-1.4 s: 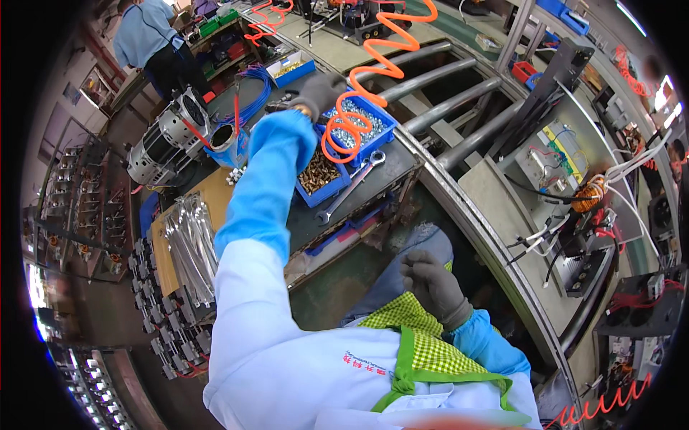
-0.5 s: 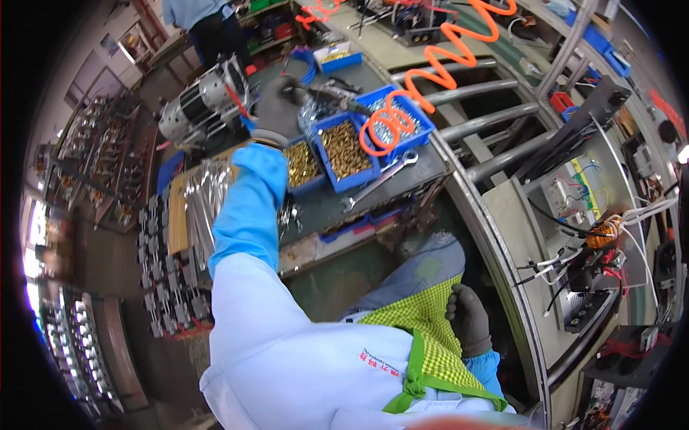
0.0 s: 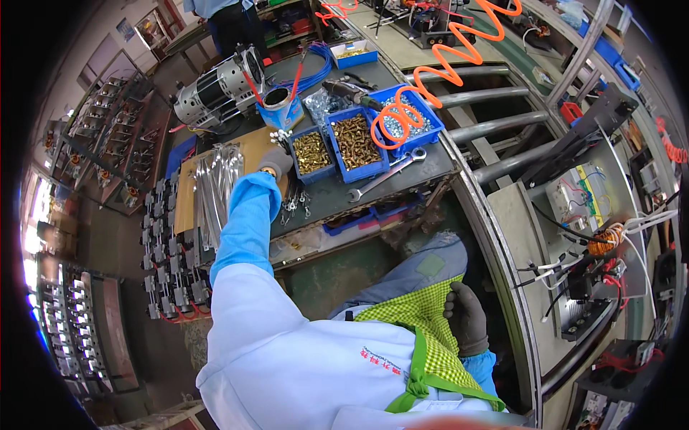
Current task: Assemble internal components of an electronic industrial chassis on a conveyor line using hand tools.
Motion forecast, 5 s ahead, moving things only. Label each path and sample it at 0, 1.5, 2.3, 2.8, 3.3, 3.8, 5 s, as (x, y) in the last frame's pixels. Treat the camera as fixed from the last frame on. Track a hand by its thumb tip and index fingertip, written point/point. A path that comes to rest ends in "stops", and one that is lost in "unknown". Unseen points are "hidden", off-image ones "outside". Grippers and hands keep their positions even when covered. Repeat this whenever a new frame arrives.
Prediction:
thin black wire with white connector: hidden (523, 264) (538, 281) (577, 311) (598, 301) hidden (630, 268)
left hand: (291, 156)/(282, 157) (531, 237)/(529, 247) (539, 340)/(539, 334) (578, 337)/(572, 336) (594, 323)/(588, 323) (604, 312)/(600, 315) (616, 287)/(615, 276)
right hand: (467, 292)/(453, 285) (522, 315)/(512, 306) (532, 343)/(531, 333) (573, 359)/(584, 340) (594, 338)/(598, 336) (603, 327)/(608, 324) (606, 301)/(600, 291)

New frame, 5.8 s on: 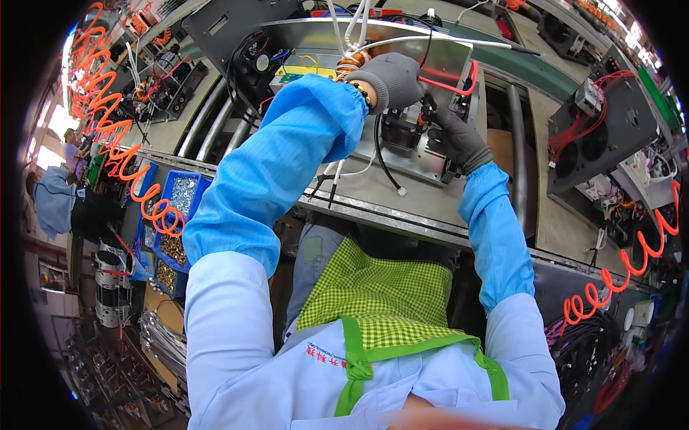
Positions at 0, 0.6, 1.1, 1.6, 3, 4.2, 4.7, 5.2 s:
thin black wire with white connector: (426, 53) (393, 97) (370, 131) (372, 130) hidden hidden hidden hidden
gray pneumatic screwdriver: hidden hidden hidden hidden hidden (539, 303) (533, 287) (512, 186)
left hand: (427, 86)/(405, 82) (417, 129)/(397, 116) (418, 126)/(422, 117) (423, 114)/(427, 113) (431, 94)/(412, 100) (440, 101)/(420, 106) (440, 105)/(426, 115) (442, 101)/(428, 111)
right hand: (442, 110)/(430, 114) (440, 111)/(432, 113) (438, 112)/(427, 111) (443, 112)/(432, 110) (558, 340)/(561, 332) (550, 307)/(550, 288) (553, 298)/(554, 280) (519, 223)/(534, 202)

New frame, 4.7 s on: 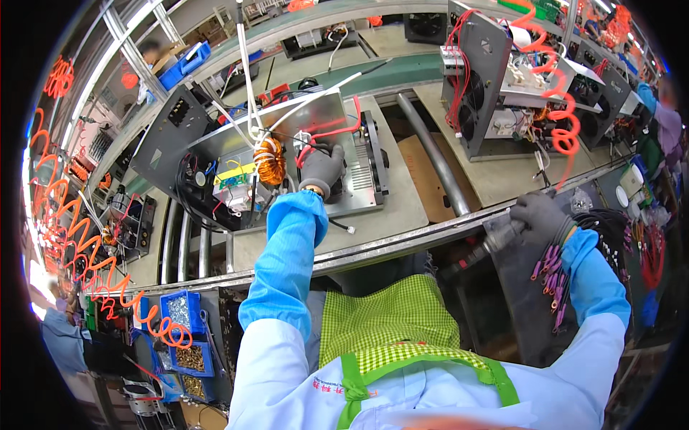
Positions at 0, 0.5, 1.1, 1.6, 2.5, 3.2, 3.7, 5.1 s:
thin black wire with white connector: hidden hidden hidden (298, 131) hidden hidden hidden (316, 182)
gray pneumatic screwdriver: (502, 238) (428, 174) (416, 165) (410, 142) (471, 167) (515, 245) (536, 245) (519, 267)
left hand: (340, 148)/(335, 162) (339, 145)/(335, 158) (339, 148)/(334, 159) (337, 147)/(329, 159) (343, 173)/(329, 162) (325, 131)/(321, 127) (324, 121)/(317, 123) (417, 275)/(424, 256)
right hand: (526, 234)/(516, 220) (451, 198)/(453, 174) (441, 182)/(441, 160) (441, 153)/(432, 129) (493, 180)/(491, 156) (510, 226)/(517, 210) (526, 265)/(529, 243) (564, 245)/(579, 244)

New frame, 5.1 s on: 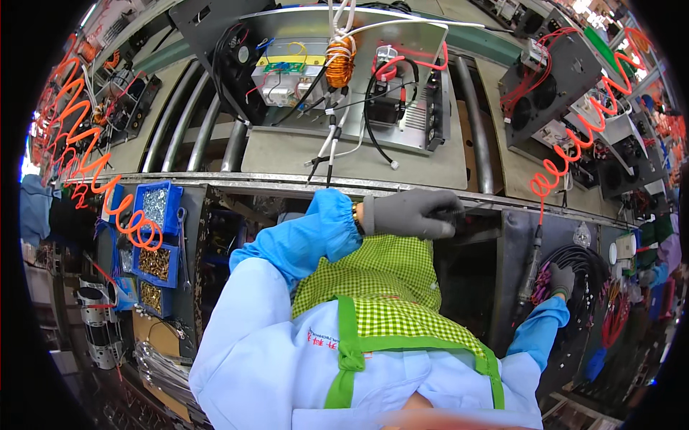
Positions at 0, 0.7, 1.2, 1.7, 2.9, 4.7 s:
small black sensor with lead wire: (452, 215) (381, 157) (393, 176) (402, 152) (425, 181) hidden
thick black cable with pink-sleeved lug: hidden hidden hidden hidden (508, 245) (461, 225)
left hand: (449, 234)/(457, 217) (391, 173)/(394, 157) (396, 187)/(403, 166) (412, 173)/(411, 148) (425, 204)/(436, 172) (412, 224)/(410, 169)
right hand: (553, 264)/(565, 271) (588, 275)/(585, 271) (587, 267)/(581, 263) (614, 250)/(613, 247) (485, 230)/(479, 221) (431, 186)/(421, 162)

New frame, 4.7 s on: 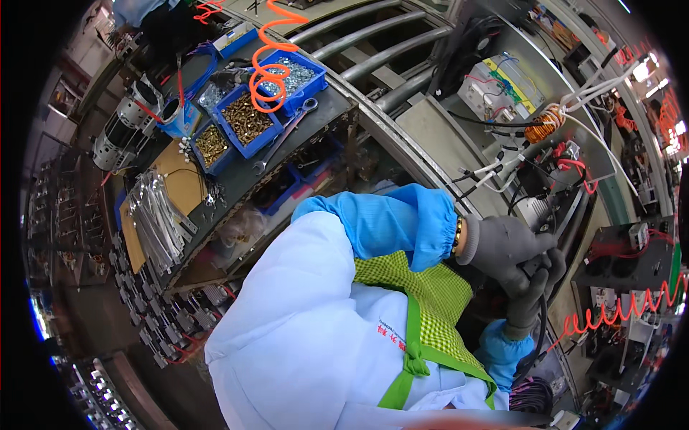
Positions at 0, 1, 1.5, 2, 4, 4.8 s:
thick black cable with pink-sleeved lug: (541, 312) (614, 239) (606, 237) (609, 231) (618, 268) (610, 334)
left hand: (520, 286)/(547, 249) (226, 120)/(227, 107) (232, 121)/(229, 104) (226, 111)/(225, 100) (211, 72)/(204, 71) (508, 234)/(514, 228)
right hand: (550, 271)/(550, 249) (615, 229)/(609, 205) (609, 232)/(604, 207) (608, 224)/(602, 200) (622, 271)/(620, 248) (632, 297)/(624, 278)

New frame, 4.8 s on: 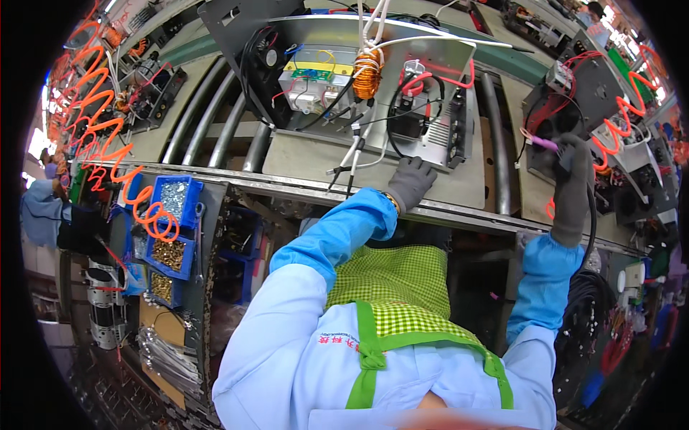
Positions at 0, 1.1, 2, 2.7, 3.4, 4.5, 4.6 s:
small black sensor with lead wire: (562, 164) (453, 112) hidden hidden hidden hidden hidden
thick black cable with pink-sleeved lug: (591, 199) (502, 131) (488, 126) (484, 124) (489, 129) (485, 124) (479, 123)
left hand: (427, 183)/(429, 173) (450, 130)/(446, 121) (450, 127)/(450, 125) (451, 120)/(443, 120) (451, 125)/(448, 124) (447, 131)/(446, 125) (444, 133)/(446, 126)
right hand: (585, 146)/(563, 133) (453, 116)/(453, 112) (450, 99)/(453, 99) (448, 100)/(458, 89) (451, 105)/(459, 94) (448, 101)/(457, 90) (446, 100)/(454, 90)

